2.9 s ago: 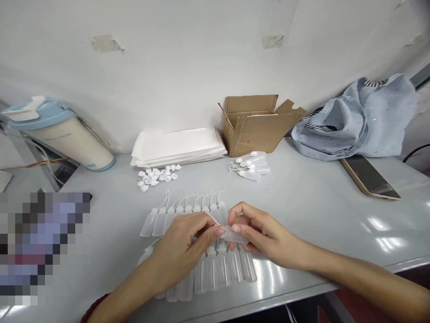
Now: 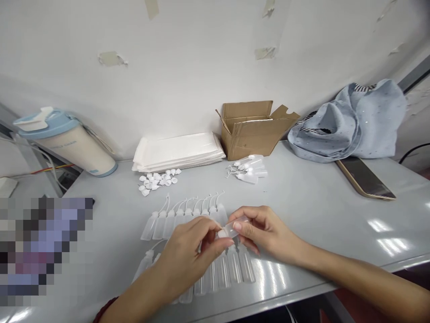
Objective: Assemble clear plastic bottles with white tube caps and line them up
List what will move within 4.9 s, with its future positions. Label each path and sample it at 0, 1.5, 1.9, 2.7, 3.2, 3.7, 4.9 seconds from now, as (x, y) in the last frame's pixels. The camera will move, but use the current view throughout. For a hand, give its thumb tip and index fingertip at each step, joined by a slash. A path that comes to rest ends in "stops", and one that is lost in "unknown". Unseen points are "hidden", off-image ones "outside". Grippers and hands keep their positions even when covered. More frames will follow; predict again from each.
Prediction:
clear plastic bottle with white cap: (232, 229) (247, 189) stops
clear plastic bottle with tether: (247, 266) (247, 266) (246, 264) (247, 240) (239, 219) (237, 218) (230, 232)
white needle-tip cap: hidden hidden (167, 185) (150, 183) (202, 214) (215, 227) (216, 227)
left hand: (228, 235)/(217, 246) (174, 184)/(177, 184) (170, 186)/(173, 184) (167, 176)/(163, 181) (210, 215)/(205, 215) (216, 233)/(216, 230) (221, 222)/(214, 246)
right hand: (230, 223)/(229, 232) (244, 200)/(249, 205) (252, 264)/(277, 258) (253, 245)/(263, 249) (241, 227)/(240, 226) (238, 226)/(238, 224) (234, 245)/(218, 218)

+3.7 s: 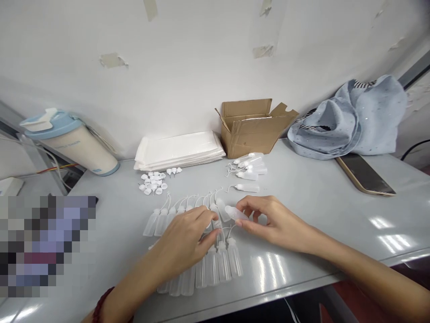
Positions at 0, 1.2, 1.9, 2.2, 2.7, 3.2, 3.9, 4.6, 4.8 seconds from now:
clear plastic bottle with tether: (236, 214) (230, 227) (229, 225) (229, 227) (232, 224) (231, 228) (236, 227) (234, 220) (234, 220)
left hand: (216, 229)/(217, 226) (221, 218)/(215, 240) (221, 220)/(217, 220) (229, 232)/(215, 227) (219, 222)/(219, 242) (220, 229)/(221, 236) (226, 228)/(225, 231) (222, 220)/(221, 224) (223, 226)/(222, 229)
right hand: (238, 221)/(238, 220) (233, 239)/(218, 214) (232, 229)/(215, 224) (231, 231)/(217, 222) (233, 227)/(225, 220) (235, 225)/(233, 212) (236, 229)/(235, 217) (232, 230)/(230, 219) (234, 217)/(235, 226)

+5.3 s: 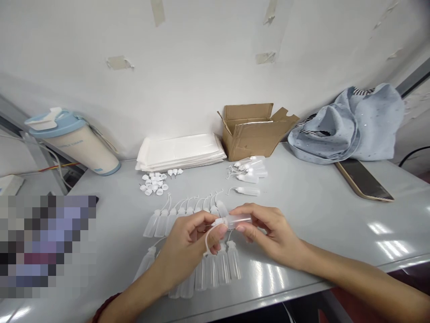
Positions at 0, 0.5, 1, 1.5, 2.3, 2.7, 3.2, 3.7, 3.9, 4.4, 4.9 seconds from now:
clear plastic bottle with tether: (237, 221) (234, 227) (234, 228) (234, 227) (233, 227) (250, 182) (249, 194) stops
white needle-tip cap: (220, 223) (220, 231) (222, 231) (222, 231) (223, 229) (239, 181) (239, 193) stops
white needle-tip cap: hidden hidden hidden hidden hidden hidden (166, 188) (166, 187) (166, 184) (175, 186) (199, 206)
left hand: (227, 226)/(226, 234) (226, 234)/(219, 248) (226, 234)/(219, 260) (226, 237)/(218, 250) (224, 234)/(214, 235) (158, 183)/(159, 188) (166, 188)/(170, 184) (168, 187)/(169, 188) (170, 185)/(170, 184) (179, 188)/(176, 188) (208, 207)/(205, 205)
right hand: (237, 226)/(230, 219) (238, 225)/(229, 226) (244, 232)/(229, 226) (238, 226)/(228, 228) (234, 216)/(238, 232) (250, 185)/(244, 180) (248, 195)/(241, 192) (248, 195)/(244, 193) (234, 215)/(229, 209) (230, 213)/(229, 209) (234, 206)/(227, 210)

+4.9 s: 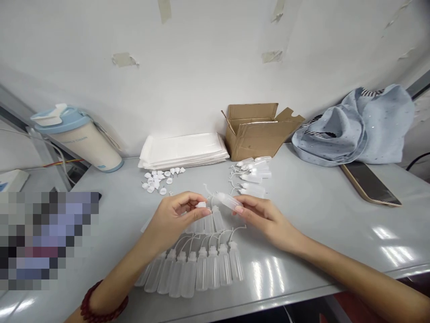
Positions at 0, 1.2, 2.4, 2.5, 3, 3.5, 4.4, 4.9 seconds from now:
clear plastic bottle with tether: (230, 202) (230, 214) (230, 218) (228, 220) (230, 221) (232, 223) (256, 183) (255, 188)
white needle-tip cap: (202, 205) (213, 212) (218, 218) (216, 220) (219, 223) (221, 226) (246, 181) (245, 185)
left hand: (210, 207)/(207, 205) (217, 212)/(218, 220) (217, 223)/(222, 223) (219, 221)/(219, 231) (223, 225)/(214, 244) (219, 232)/(222, 230) (165, 180)/(166, 178) (163, 190)/(165, 187)
right hand: (236, 207)/(229, 211) (232, 219)/(233, 214) (235, 211)/(250, 232) (235, 215)/(238, 230) (237, 215)/(234, 226) (235, 212)/(252, 229) (255, 188)/(255, 180) (251, 197)/(247, 190)

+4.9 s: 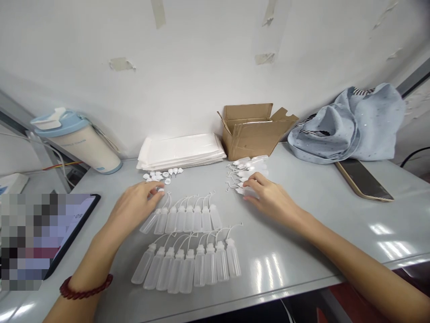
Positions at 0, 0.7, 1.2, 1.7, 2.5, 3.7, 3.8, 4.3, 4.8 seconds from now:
clear plastic bottle with tether: (233, 259) (233, 259) (235, 255) (240, 245) (233, 223) (234, 229) (234, 230) (230, 223) (238, 226)
white needle-tip cap: (161, 189) (164, 188) (174, 189) (177, 191) (213, 210) (216, 214) (218, 219) (219, 222) (225, 225)
left hand: (161, 190)/(163, 188) (168, 188)/(165, 178) (180, 189)/(178, 186) (183, 192)/(181, 188) (216, 211)/(215, 210) (217, 217)/(217, 212) (219, 221)/(219, 216) (222, 222)/(222, 225) (221, 227)/(229, 229)
right hand: (248, 195)/(244, 188) (238, 253)/(263, 265) (235, 259)/(244, 251) (239, 254)/(238, 245) (236, 229)/(230, 214) (238, 228)/(225, 227) (237, 227)/(226, 226) (239, 227)/(229, 223) (232, 213)/(235, 215)

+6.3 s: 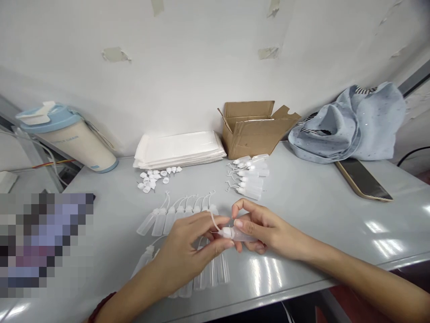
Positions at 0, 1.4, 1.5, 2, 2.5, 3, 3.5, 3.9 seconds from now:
clear plastic bottle with tether: (242, 235) (240, 230) (238, 234) (234, 222) (235, 225) (235, 228) (260, 168) (261, 170)
white needle-tip cap: (226, 232) (224, 229) (226, 234) (218, 222) (220, 227) (222, 230) (249, 166) (249, 167)
left hand: (231, 239)/(234, 230) (227, 234)/(227, 245) (226, 238)/(232, 243) (221, 226)/(222, 237) (221, 231)/(225, 230) (223, 237)/(220, 247) (178, 185)/(178, 180) (160, 183)/(168, 179)
right hand: (234, 221)/(236, 222) (236, 230)/(238, 226) (236, 227)/(238, 223) (236, 233)/(229, 219) (238, 230)/(226, 220) (237, 229)/(227, 227) (256, 172)/(252, 166) (256, 172)/(253, 167)

